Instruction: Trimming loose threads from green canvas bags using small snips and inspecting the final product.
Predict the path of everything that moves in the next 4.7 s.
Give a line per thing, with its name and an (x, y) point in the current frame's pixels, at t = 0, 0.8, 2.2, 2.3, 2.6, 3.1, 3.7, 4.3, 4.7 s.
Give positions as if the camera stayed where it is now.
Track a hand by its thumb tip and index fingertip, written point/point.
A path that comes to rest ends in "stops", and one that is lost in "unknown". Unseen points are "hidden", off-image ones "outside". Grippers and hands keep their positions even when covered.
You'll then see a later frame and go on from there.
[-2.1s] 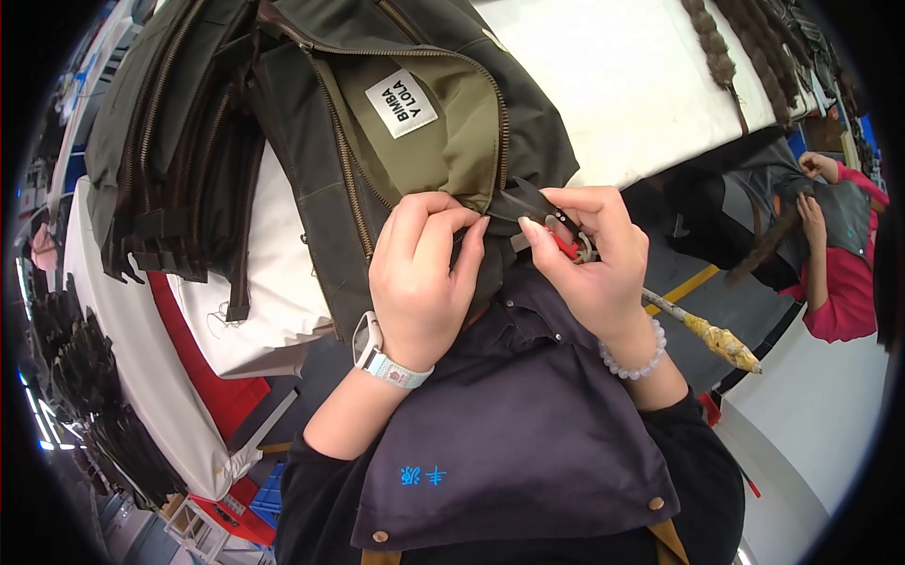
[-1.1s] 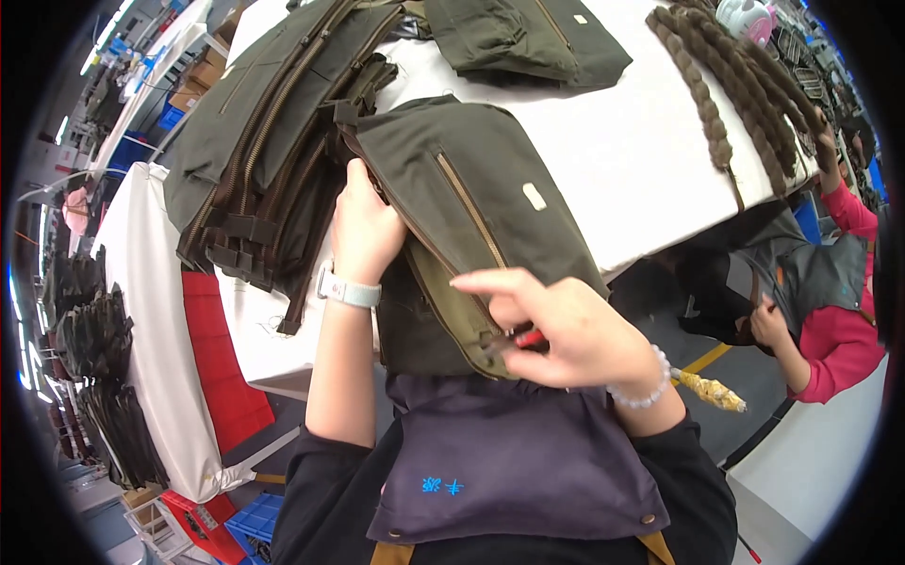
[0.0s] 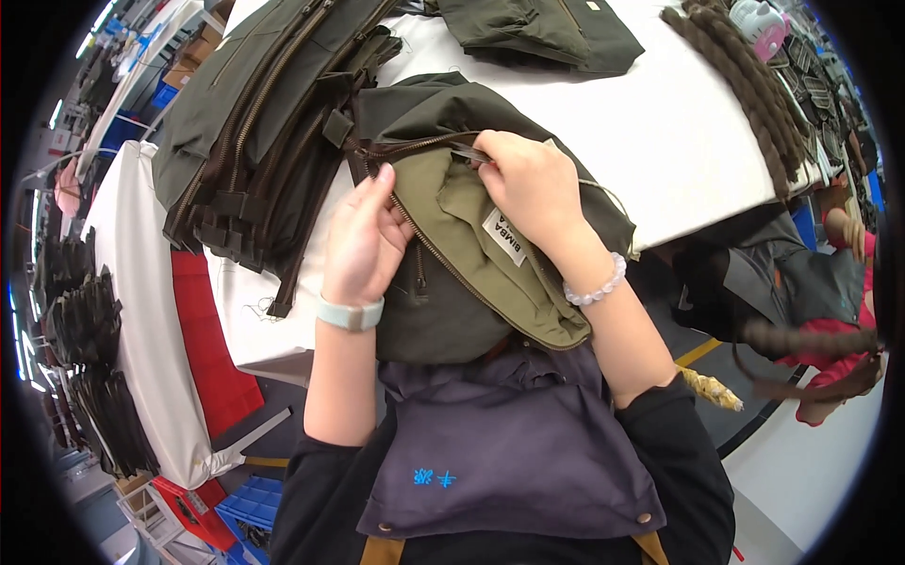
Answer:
red-handled thread snips: (475, 155) (485, 211) (484, 214) (483, 214) (472, 217) (469, 219) (467, 217) (469, 218) (462, 216)
left hand: (384, 170)/(411, 163) (424, 207)/(413, 180) (428, 208)/(421, 198) (425, 207)/(419, 199) (417, 211)/(415, 196) (432, 212)/(428, 191) (425, 212)/(423, 199) (430, 206)/(428, 202) (420, 207)/(420, 203)
right hand: (494, 163)/(488, 151) (469, 219)/(477, 194) (470, 218)/(479, 200) (469, 219)/(478, 200) (459, 222)/(472, 207) stops

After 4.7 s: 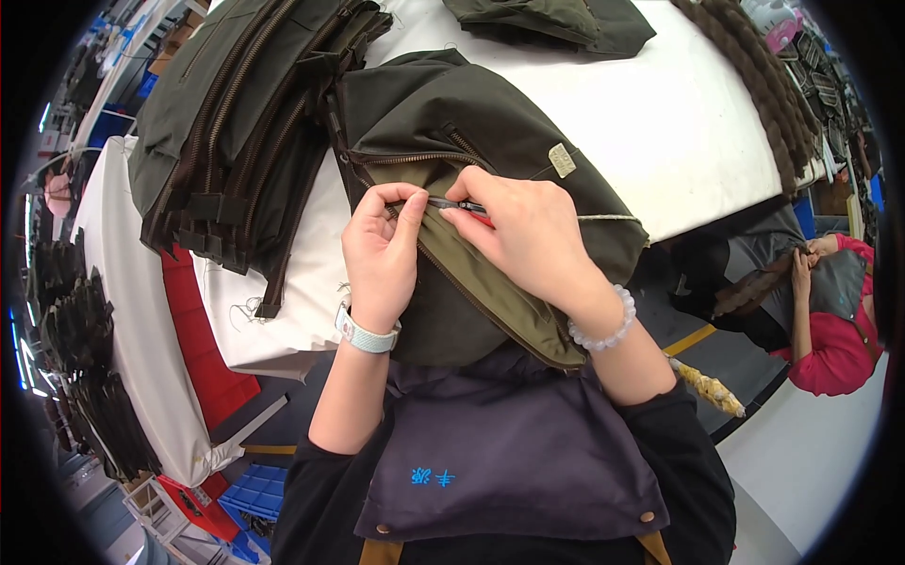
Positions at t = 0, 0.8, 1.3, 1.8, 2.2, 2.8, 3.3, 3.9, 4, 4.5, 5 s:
red-handled thread snips: (464, 208) (442, 315) (632, 219) (762, 129) (693, 115) (628, 111) (595, 111) (588, 107) hidden hidden hidden
green canvas zipper bag: (498, 201) (490, 221) (483, 229) (579, 77) outside stops
left hand: (418, 197)/(417, 192) (301, 207)/(373, 159) (373, 158)/(371, 139) (333, 168)/(352, 146) (348, 165)/(368, 148) (354, 166)/(372, 152) (547, 106)/(551, 96) (564, 80)/(569, 86) (567, 81)/(571, 89) (567, 84)/(570, 92) (603, 108)/(586, 132)
right hand: (456, 212)/(473, 199) (441, 307)/(441, 237) (575, 209)/(604, 208) (669, 88)/(716, 119) outside (607, 68)/(621, 73) (582, 100)/(582, 94) (595, 99)/(594, 112) (597, 94)/(594, 112) (585, 82)/(592, 99) (625, 80)/(642, 109)

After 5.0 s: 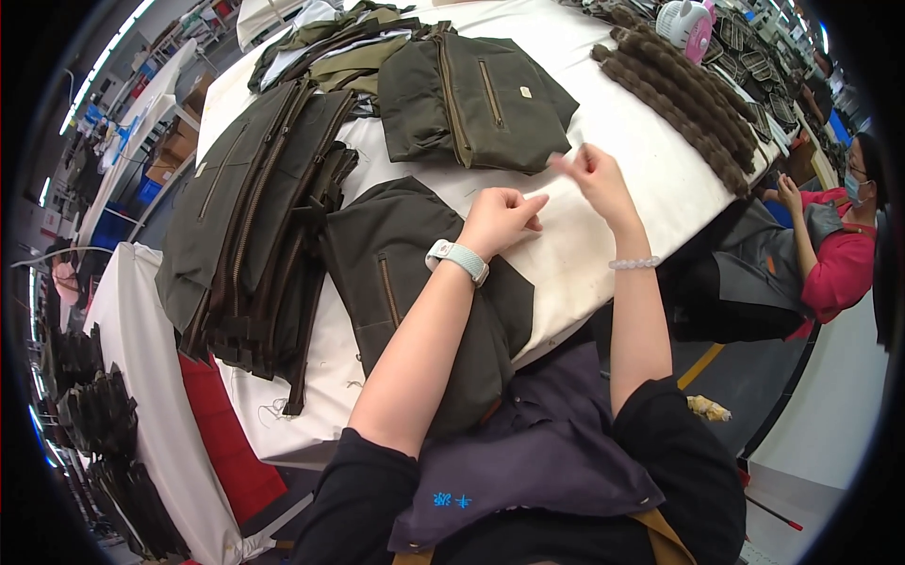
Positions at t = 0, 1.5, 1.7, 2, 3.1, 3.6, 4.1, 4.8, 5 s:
red-handled thread snips: hidden (569, 259) (510, 283) (427, 370) (455, 389) (455, 391) (443, 353) (403, 374) (406, 373)
green canvas zipper bag: (410, 290) (410, 290) (410, 290) (410, 290) (410, 290) (410, 290) (410, 290) (412, 316) (411, 316)
left hand: (537, 193)/(529, 217) (463, 451)/(466, 452) (458, 470)/(453, 466) (459, 459)/(454, 456) (410, 390)/(407, 389) (416, 392)/(413, 391) (380, 404)/(382, 402) (393, 397)/(388, 389) (383, 386)/(377, 383)
right hand: (551, 160)/(573, 180) (552, 231)/(535, 255) (501, 293)/(497, 283) (434, 392)/(426, 365) (454, 392)/(449, 379) (454, 393)/(452, 384) (431, 374)/(430, 348) (388, 387)/(394, 375) (391, 382)/(395, 375)

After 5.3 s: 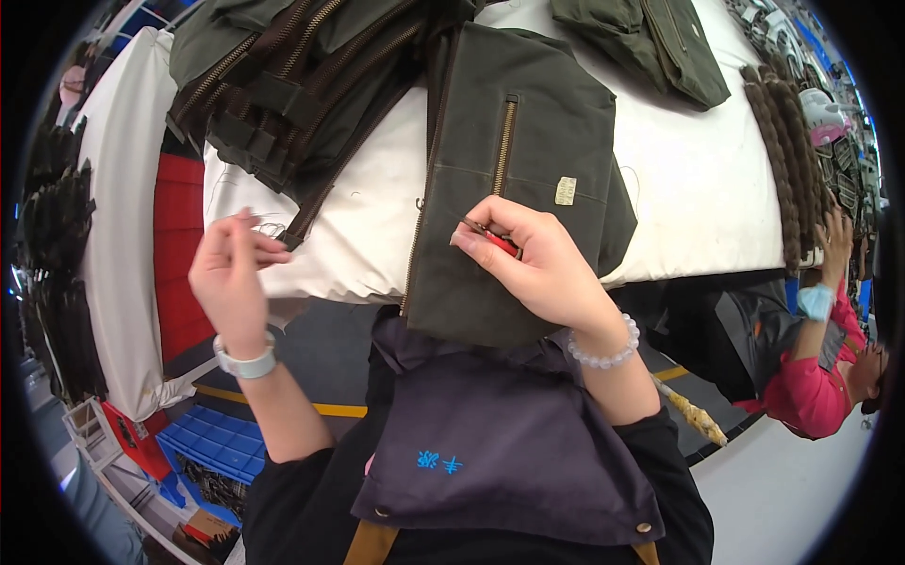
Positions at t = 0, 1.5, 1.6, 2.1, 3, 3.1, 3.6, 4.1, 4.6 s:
red-handled thread snips: (493, 239) (573, 344) (552, 344) (657, 311) (473, 333) (501, 276) (516, 293) (530, 309) (544, 277)
green canvas zipper bag: (513, 184) (569, 179) (583, 199) (594, 184) (571, 151) (566, 150) (568, 154) (558, 155) (567, 176)
left hand: (247, 214)/(263, 216) (496, 123)/(506, 81) (527, 119)/(543, 92) (531, 133)/(505, 113) (508, 200)/(509, 194) (509, 194)/(513, 186) (468, 254)/(477, 222) (471, 257)/(478, 224) (487, 269)/(498, 229)
right hand: (467, 245)/(466, 241) (547, 334)/(559, 288) (536, 349)/(544, 300) (621, 294)/(634, 264) (493, 341)/(496, 319) (507, 291)/(513, 264) (524, 209)/(523, 208) (524, 320)/(532, 278) (527, 280)/(546, 253)

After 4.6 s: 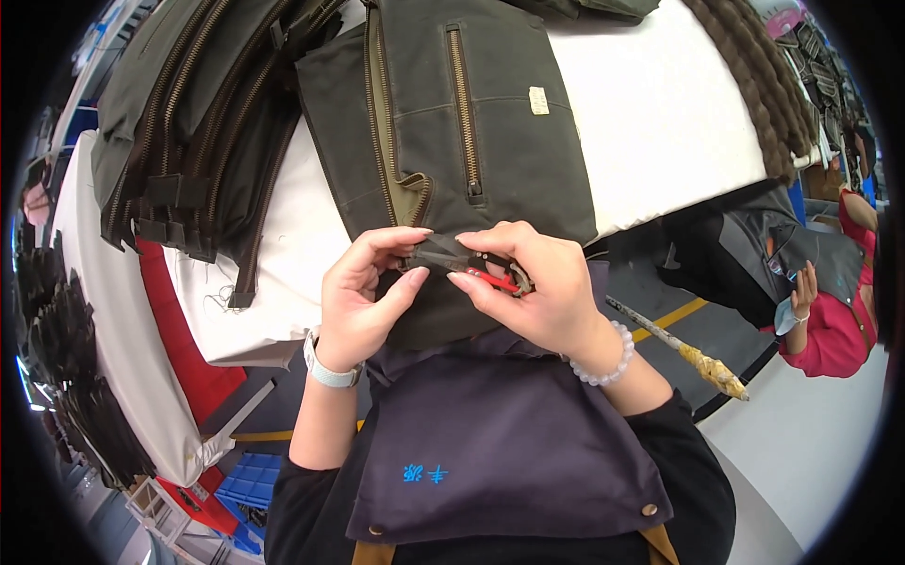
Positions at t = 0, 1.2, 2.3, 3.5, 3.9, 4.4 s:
left hand: (422, 274)/(420, 230) (422, 266)/(414, 247) (431, 278)/(418, 231) (411, 267)/(405, 260) stops
right hand: (463, 277)/(471, 243) (464, 279)/(473, 257) (457, 283)/(460, 254) (464, 282)/(467, 263) (459, 282)/(467, 267) (455, 282)/(464, 271)

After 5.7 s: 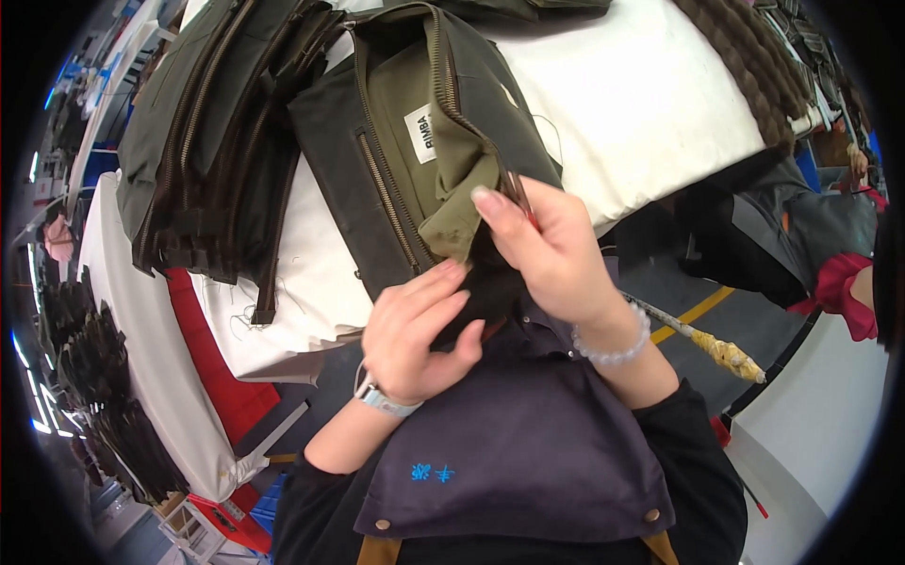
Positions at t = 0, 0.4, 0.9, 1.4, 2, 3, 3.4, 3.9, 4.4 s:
red-handled thread snips: (520, 201) (514, 149) (552, 211) (535, 237) stops
green canvas zipper bag: (455, 148) (462, 123) (461, 132) stops
left hand: (469, 302)/(452, 280) (491, 232)/(475, 197) (488, 226)/(477, 194) (483, 234)/(473, 207) (477, 222)/(474, 215) (485, 245)/(472, 222) (479, 232)/(473, 226) (462, 217)/(460, 213) (480, 230)/(477, 219)
right hand: (473, 201)/(505, 237) (487, 166)/(498, 198) (542, 221)/(545, 199) (520, 240)/(531, 226) (523, 240)/(540, 229) stops

